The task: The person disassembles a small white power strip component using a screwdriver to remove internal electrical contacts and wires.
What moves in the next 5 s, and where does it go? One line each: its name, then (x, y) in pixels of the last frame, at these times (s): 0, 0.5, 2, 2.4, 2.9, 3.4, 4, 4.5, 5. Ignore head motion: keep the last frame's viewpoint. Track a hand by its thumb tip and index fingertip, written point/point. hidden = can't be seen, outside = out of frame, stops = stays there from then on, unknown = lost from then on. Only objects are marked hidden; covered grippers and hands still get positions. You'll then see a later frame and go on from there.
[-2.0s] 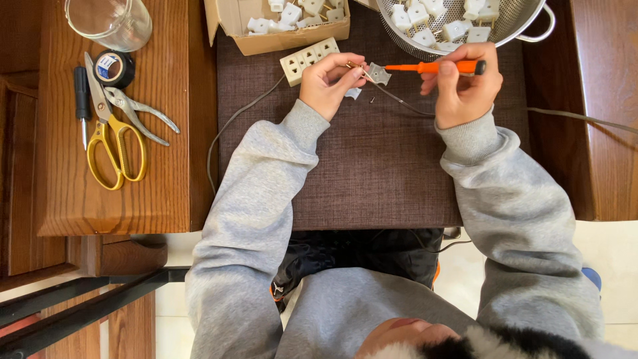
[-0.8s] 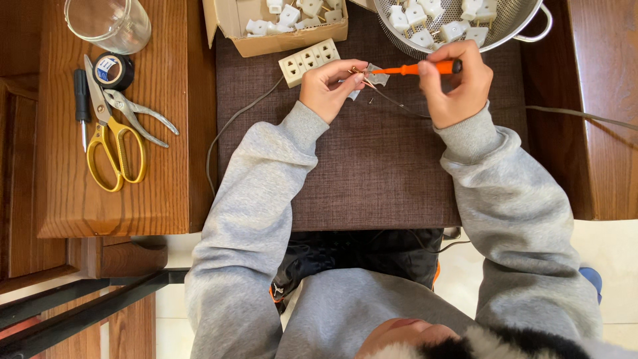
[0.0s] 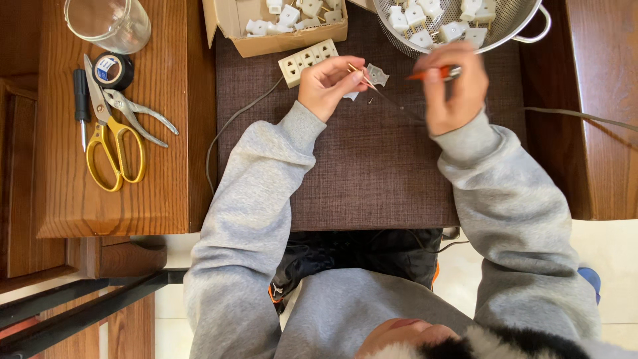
orange screwdriver: (435, 74) (402, 100) (414, 79) (409, 83) (404, 79) (404, 75) (407, 71) stops
brass plug pin: (361, 77) (367, 89) (382, 63) stops
left hand: (362, 76)/(365, 64) (365, 80)/(368, 69) (362, 76)/(367, 58) (359, 75)/(364, 53) (355, 71)/(358, 49) (353, 71)/(356, 51) (354, 71)/(357, 53) stops
right hand: (435, 67)/(432, 67) (380, 96)/(385, 98) (428, 68)/(422, 72) (414, 75)/(413, 81) (407, 80)/(420, 79) (403, 78)/(420, 71) (432, 62)/(431, 63) (422, 63)/(428, 79) (422, 61)/(430, 64)

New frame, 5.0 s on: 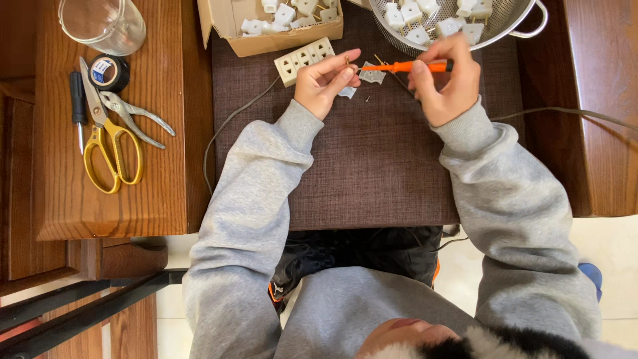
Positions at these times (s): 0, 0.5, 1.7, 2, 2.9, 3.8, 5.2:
orange screwdriver: (405, 67) (403, 70) (417, 71) (411, 76) (397, 96) (396, 110) (410, 71)
brass plug pin: (379, 59) (379, 59) (379, 59) (380, 60) (362, 58) (357, 67) (356, 70)
left hand: (353, 71)/(356, 51) (353, 71)/(355, 52) (347, 70)/(348, 74) (350, 73)/(354, 70) (365, 76)/(363, 60) (365, 80)/(365, 66) (361, 76)/(364, 72)
right hand: (419, 58)/(427, 61) (427, 58)/(426, 60) (413, 62)/(420, 66) (401, 70)/(402, 64) (391, 84)/(398, 83) (377, 96)/(383, 95) (400, 72)/(425, 57)

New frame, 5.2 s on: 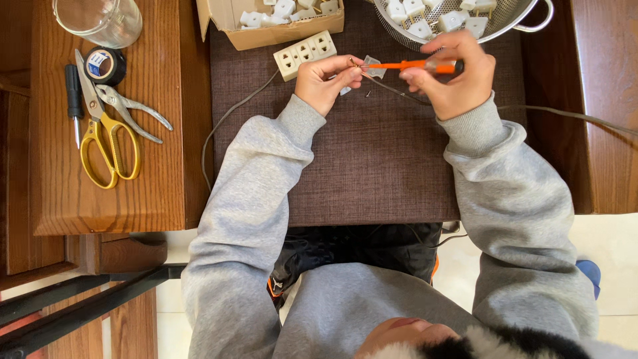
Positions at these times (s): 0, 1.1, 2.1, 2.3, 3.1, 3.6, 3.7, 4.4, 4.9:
orange screwdriver: (411, 66) (410, 63) (412, 64) (411, 63) (422, 58) (393, 95) (403, 92) (415, 85) (428, 68)
brass plug pin: (356, 65) (354, 63) (355, 64) (355, 65) (355, 66) (354, 64) (347, 56) stops
left hand: (360, 70)/(363, 66) (356, 68)/(359, 62) (358, 69)/(360, 64) (357, 67)/(358, 63) (356, 65)/(358, 60) (360, 70)/(363, 64) (356, 63)/(358, 58) stops
right hand: (400, 66)/(427, 52) (424, 57)/(427, 49) (435, 54)/(442, 45) (434, 52)/(435, 51) (437, 52)/(440, 52) (379, 92)/(382, 83) (395, 88)/(393, 83) (419, 83)/(416, 71) (437, 53)/(441, 60)

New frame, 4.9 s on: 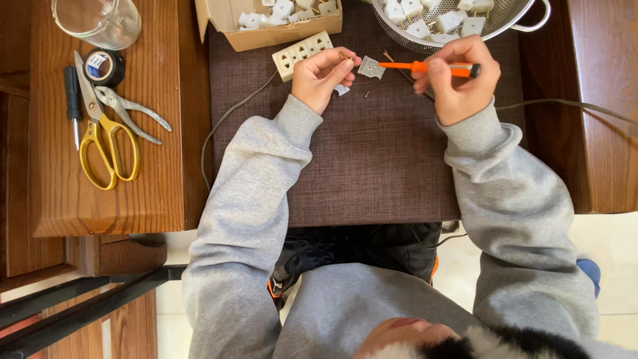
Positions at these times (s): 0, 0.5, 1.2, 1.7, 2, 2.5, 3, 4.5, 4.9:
orange screwdriver: (427, 68) (410, 72) (409, 67) (405, 65) (405, 62) (406, 62) (406, 69) (403, 71) (408, 57)
right hand: (435, 53)/(440, 60) (413, 64)/(421, 67) (419, 69)/(430, 57) (417, 58)/(426, 67) (417, 57)/(425, 58) (427, 62)/(431, 51) (430, 54)/(424, 84) (405, 69)/(408, 74) (413, 58)/(413, 50)

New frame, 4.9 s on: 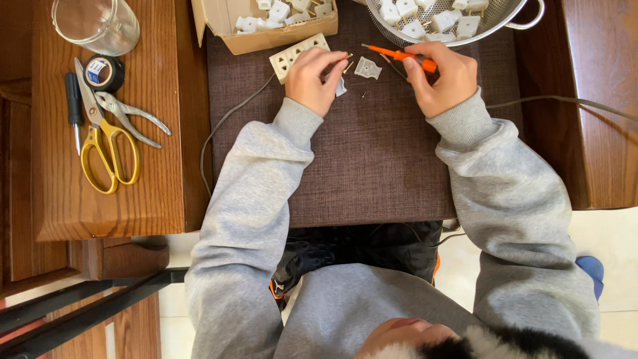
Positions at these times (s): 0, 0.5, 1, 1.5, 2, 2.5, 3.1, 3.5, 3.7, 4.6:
brass plug pin: (348, 67) (348, 67) (348, 67) (348, 67) (348, 67) (354, 68) (348, 51) (347, 52) (351, 56) (362, 81)
grey-white plug shell half: (368, 68) (368, 68) (368, 68) (382, 78) (382, 78) (381, 83) (373, 83) (369, 94) (370, 89) (376, 92)
left hand: (345, 61)/(346, 55) (346, 67)/(346, 59) (334, 67)/(343, 65) (348, 83)/(342, 75) (338, 74)/(342, 68) (352, 70)/(342, 72) (345, 55)/(354, 49) (346, 56)/(351, 48) (349, 58)/(351, 48) (362, 82)/(363, 82)
right hand: (409, 58)/(409, 50) (413, 58)/(410, 48) (397, 81)/(403, 62) (380, 90)/(390, 83) (382, 90)/(389, 79) (379, 92)/(384, 78) (374, 96)/(380, 91) (370, 104)/(377, 98) (370, 100)/(379, 95) (379, 100)/(377, 93)

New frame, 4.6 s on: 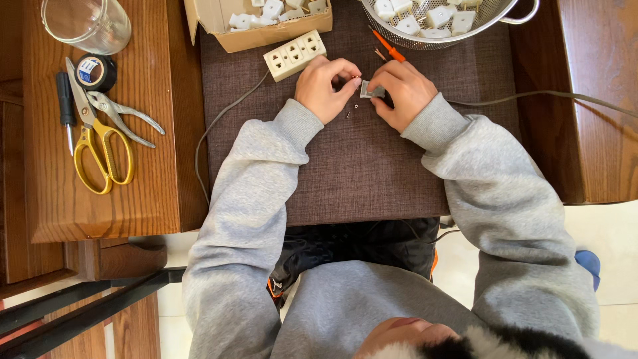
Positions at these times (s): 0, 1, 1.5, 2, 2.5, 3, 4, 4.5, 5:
brass plug pin: hidden hidden hidden hidden (362, 80) (365, 86) (361, 91) stops
left hand: (356, 79)/(357, 80) (358, 83)/(357, 85) (358, 84)/(359, 84) (354, 82)/(360, 74) (363, 82)/(359, 80) (367, 87)/(364, 86) (351, 85)/(358, 93) (353, 92)/(351, 96) (345, 87)/(358, 80)
right hand: (374, 98)/(372, 90) (373, 96)/(369, 83) (371, 96)/(366, 90) (372, 96)/(367, 82) (370, 87)/(369, 75) (373, 83)/(373, 84) (372, 98)/(367, 94) (372, 94)/(372, 96) (368, 99)/(372, 90)

